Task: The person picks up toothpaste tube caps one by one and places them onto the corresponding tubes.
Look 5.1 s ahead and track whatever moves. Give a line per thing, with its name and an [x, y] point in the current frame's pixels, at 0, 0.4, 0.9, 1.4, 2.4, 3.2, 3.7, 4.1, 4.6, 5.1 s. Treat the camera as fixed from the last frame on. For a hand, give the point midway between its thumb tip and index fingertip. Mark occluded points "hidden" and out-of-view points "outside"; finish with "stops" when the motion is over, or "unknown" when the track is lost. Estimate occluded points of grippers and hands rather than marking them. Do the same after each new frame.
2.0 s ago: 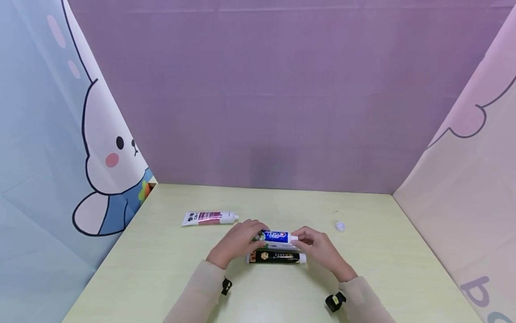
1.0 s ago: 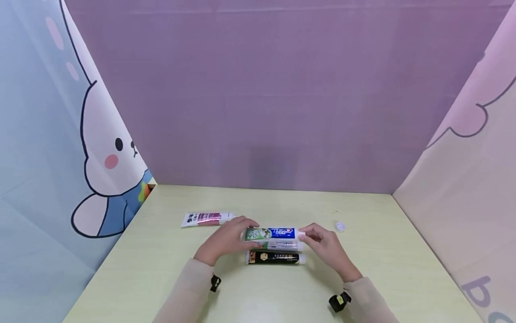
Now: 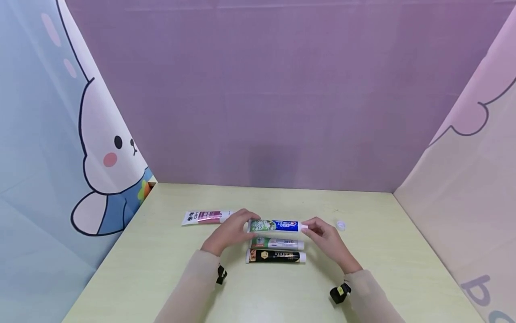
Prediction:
left hand: [258, 228] [258, 226] [259, 228] [259, 228] [259, 228] [251, 220] [230, 215] [221, 218] stops
right hand: [301, 229] [301, 227] [301, 230] [300, 234] [299, 234] [306, 232] [311, 235] stops

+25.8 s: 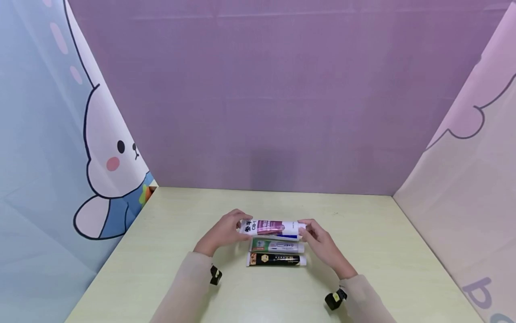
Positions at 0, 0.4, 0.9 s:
pink and white toothpaste tube: [271, 228] [272, 218] [273, 217]
left hand: [251, 228] [252, 218] [253, 216]

